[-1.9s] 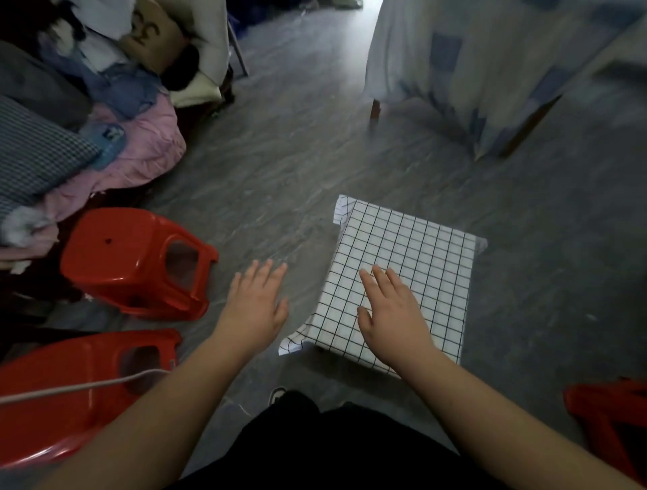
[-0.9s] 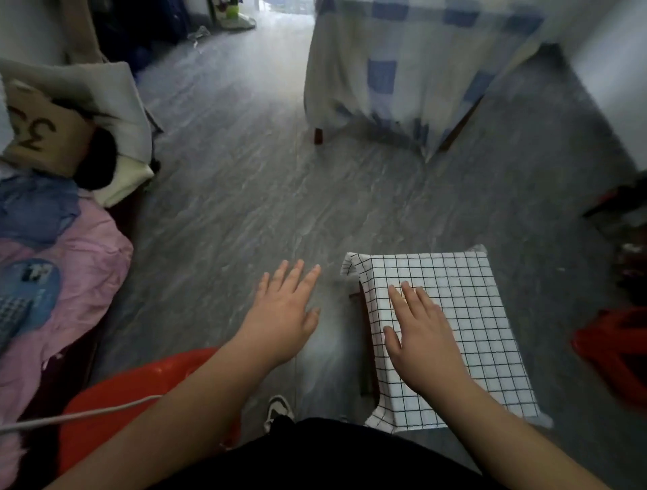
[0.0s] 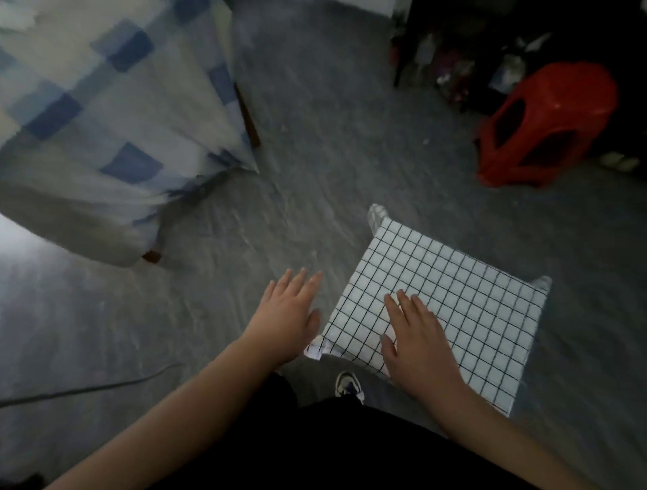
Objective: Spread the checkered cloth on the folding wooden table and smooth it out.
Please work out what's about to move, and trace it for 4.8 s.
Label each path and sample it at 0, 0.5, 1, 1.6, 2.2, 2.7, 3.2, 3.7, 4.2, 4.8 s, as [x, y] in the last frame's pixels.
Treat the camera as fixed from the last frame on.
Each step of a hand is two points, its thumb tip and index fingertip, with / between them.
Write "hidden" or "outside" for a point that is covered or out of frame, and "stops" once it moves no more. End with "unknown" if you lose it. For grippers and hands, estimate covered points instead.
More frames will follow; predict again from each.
white checkered cloth: [440, 308] [440, 308] [440, 308] [440, 308] [440, 308] [420, 309] [421, 311] [420, 309] [423, 312] [426, 313]
left hand: [318, 306]/[318, 267] [343, 226]/[372, 210] [370, 292]/[405, 290] [374, 305]/[401, 316] [338, 319]/[356, 330] [336, 327]/[355, 336] [339, 328]/[358, 336] [336, 331]/[357, 339] [330, 313]/[355, 328] [333, 311]/[358, 328]
right hand: [384, 331]/[391, 292] [356, 284]/[391, 271] [351, 328]/[389, 336] [350, 331]/[373, 349] [313, 335]/[333, 356] [321, 345]/[337, 354] [313, 343]/[335, 363] [314, 345]/[335, 365] [322, 330]/[349, 350] [322, 329]/[351, 348]

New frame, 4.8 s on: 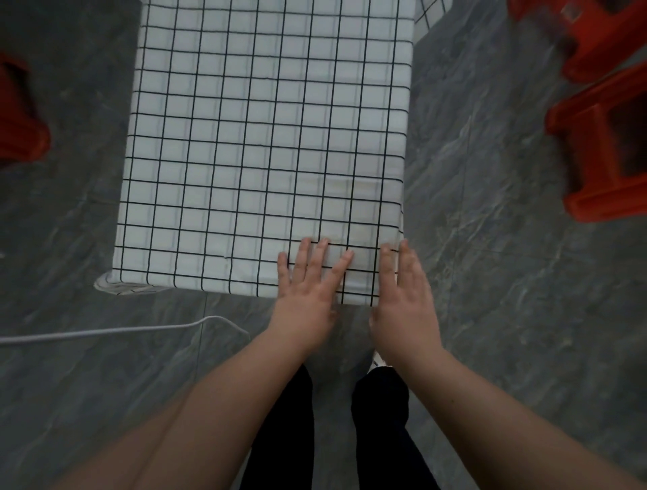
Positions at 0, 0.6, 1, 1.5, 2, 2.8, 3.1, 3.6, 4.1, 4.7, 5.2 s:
white checkered cloth: [268, 141] [275, 138] [263, 123] [254, 140] [262, 152] [262, 139] [278, 137] [266, 135] [278, 130] [277, 136] [277, 138]
left hand: [336, 304]/[347, 248] [209, 303]/[185, 243] [120, 284]/[85, 235] [131, 277]/[139, 260] [144, 285]/[157, 267] [127, 279]/[117, 238] [133, 282]/[134, 255] [211, 296]/[210, 236] [220, 286]/[230, 231] [179, 226]/[175, 191] [176, 219]/[177, 189]
right hand: [378, 312]/[388, 246] [255, 298]/[245, 239] [153, 283]/[141, 225] [110, 288]/[116, 241] [127, 293]/[122, 242] [161, 259]/[161, 219] [169, 266]/[168, 221] [257, 297]/[252, 234] [293, 306]/[285, 241] [337, 247]/[360, 213] [342, 241]/[360, 209]

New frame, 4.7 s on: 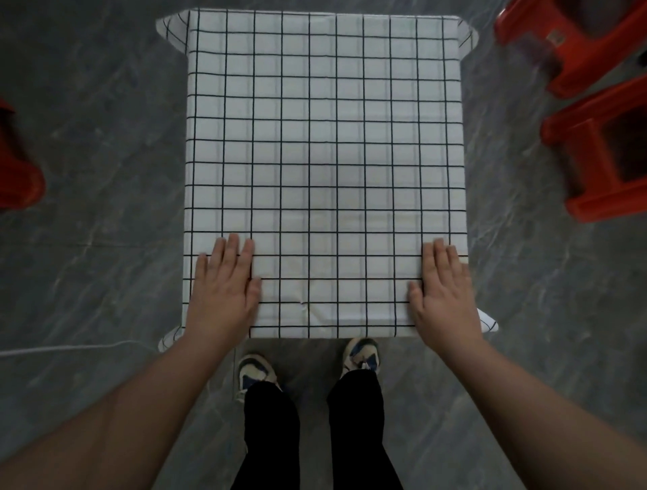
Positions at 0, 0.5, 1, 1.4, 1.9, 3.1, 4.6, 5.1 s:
white checkered cloth: [326, 172] [326, 171] [333, 174] [328, 174] [326, 160] [333, 153] [332, 171] [332, 171]
left hand: [254, 276]/[243, 240] [253, 270]/[247, 238] [246, 172]/[238, 139] [244, 172]/[234, 136] [240, 91]/[236, 61] [255, 37]/[248, 4] [221, 176]/[207, 120] unknown
right hand: [416, 281]/[433, 245] [420, 275]/[432, 242] [413, 171]/[426, 134] [409, 170]/[425, 132] [401, 85]/[413, 51] [399, 43]/[411, 10] [369, 161]/[377, 107] unknown

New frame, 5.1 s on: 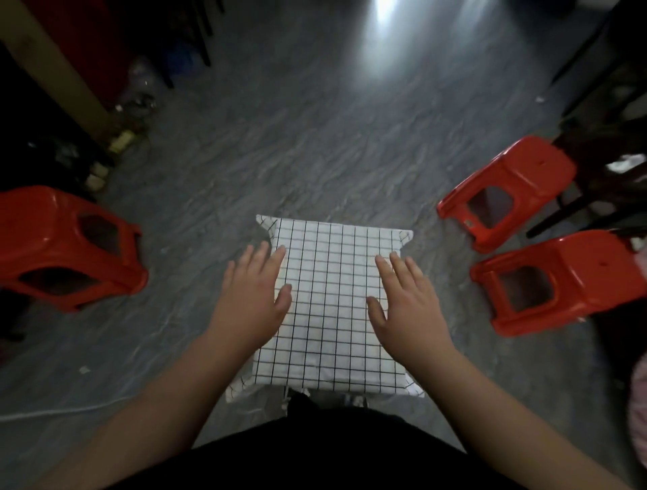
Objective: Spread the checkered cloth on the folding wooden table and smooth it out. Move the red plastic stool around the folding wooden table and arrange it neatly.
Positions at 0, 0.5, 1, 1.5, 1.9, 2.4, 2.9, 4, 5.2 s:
red plastic stool: [561, 281] [561, 281] [561, 281] [561, 281] [561, 281] [561, 281] [560, 281] [446, 308] [396, 340]
left hand: [286, 283]/[277, 245] [388, 328]/[372, 276] outside outside outside [619, 261]/[602, 243] [596, 276]/[576, 252] [498, 324]/[473, 326] [487, 272]/[465, 266]
right hand: [370, 297]/[381, 258] [476, 348]/[484, 291] outside outside outside [646, 262]/[646, 249] [614, 263]/[620, 244] [496, 294]/[485, 269] [494, 251]/[483, 231]

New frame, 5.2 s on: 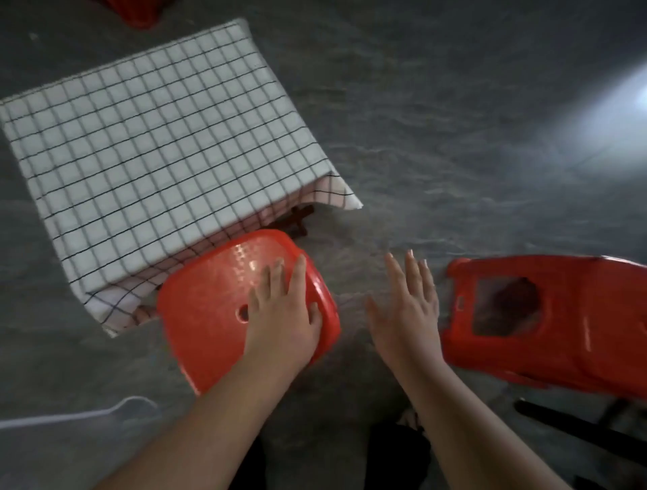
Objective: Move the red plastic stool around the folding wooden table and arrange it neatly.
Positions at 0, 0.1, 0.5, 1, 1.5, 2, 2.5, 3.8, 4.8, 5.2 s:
red plastic stool: [561, 321] [561, 321] [561, 321] [547, 323] [533, 326] [511, 264] [423, 161] [336, 134] [340, 138] [340, 138]
left hand: [314, 298]/[294, 250] [361, 297]/[347, 249] [589, 300]/[580, 252] [645, 331]/[637, 283] [624, 335]/[616, 287] [580, 236]/[563, 192] [453, 108]/[425, 69] [344, 78]/[322, 53] outside outside
right hand: [367, 293]/[391, 251] [416, 295]/[443, 254] [633, 331]/outside outside outside [626, 242]/outside [497, 93]/[517, 56] [392, 53]/[386, 27] outside outside

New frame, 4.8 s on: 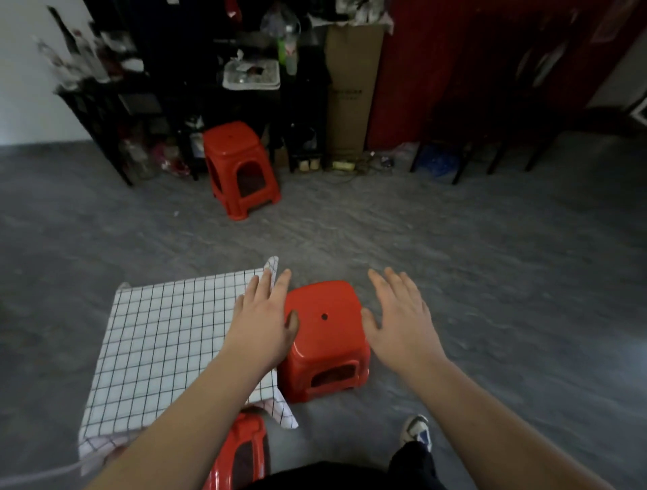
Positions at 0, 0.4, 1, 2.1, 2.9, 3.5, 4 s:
red plastic stool: [240, 167] [240, 167] [240, 167] [240, 167] [240, 167] [249, 173] [230, 180]
left hand: [295, 305]/[284, 265] [406, 236]/[395, 200] [407, 155]/[389, 135] [271, 69]/[254, 58] [220, 125]/[210, 118] [231, 141]/[215, 132] [217, 147]/[196, 140]
right hand: [365, 307]/[374, 267] [448, 238]/[447, 209] [443, 142]/[435, 118] [292, 62]/[280, 53] [236, 121]/[231, 114] [240, 141]/[236, 128] [222, 142]/[212, 130]

